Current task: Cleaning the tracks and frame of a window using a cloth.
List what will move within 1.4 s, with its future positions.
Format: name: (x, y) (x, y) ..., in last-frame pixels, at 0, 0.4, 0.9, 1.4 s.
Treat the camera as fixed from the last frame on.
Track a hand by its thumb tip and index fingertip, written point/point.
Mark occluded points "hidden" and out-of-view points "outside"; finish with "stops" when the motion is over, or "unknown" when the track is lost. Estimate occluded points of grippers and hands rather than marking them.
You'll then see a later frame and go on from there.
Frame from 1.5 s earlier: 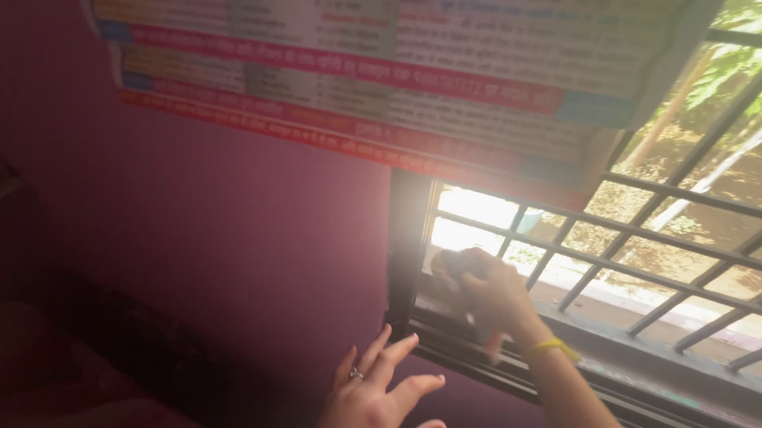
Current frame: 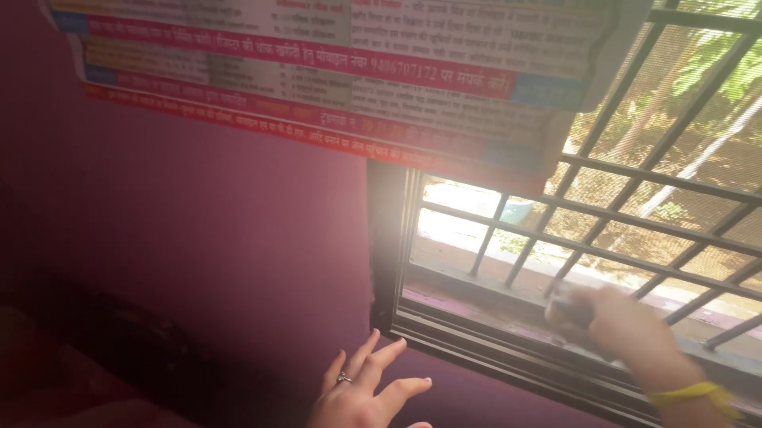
crumpled grey cleaning cloth: (569, 313) (431, 289) (444, 299) (449, 311)
left hand: outside/(422, 383) (405, 395)/(399, 343) (394, 395)/(392, 354) (412, 400)/(411, 362)
right hand: (548, 327)/(545, 306) (453, 305)/(439, 283) (458, 326)/(432, 309) (467, 358)/(439, 325)

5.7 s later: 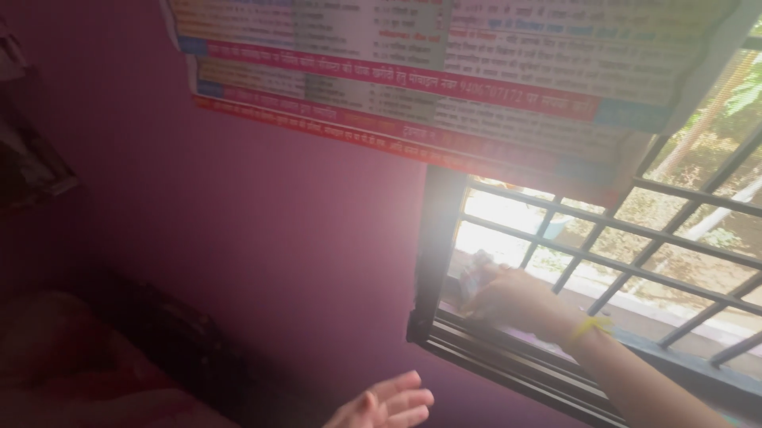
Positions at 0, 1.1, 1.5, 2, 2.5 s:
crumpled grey cleaning cloth: (470, 285) (549, 280) (487, 238) (559, 259) (516, 321)
left hand: (364, 391)/(411, 382) (370, 363)/(387, 354) (370, 369)/(384, 353) (392, 302)/(375, 261) outside
right hand: (472, 316)/(467, 316) (576, 290)/(562, 255) (484, 274)/(473, 232) (519, 233)/(510, 200) (531, 374)/(512, 359)

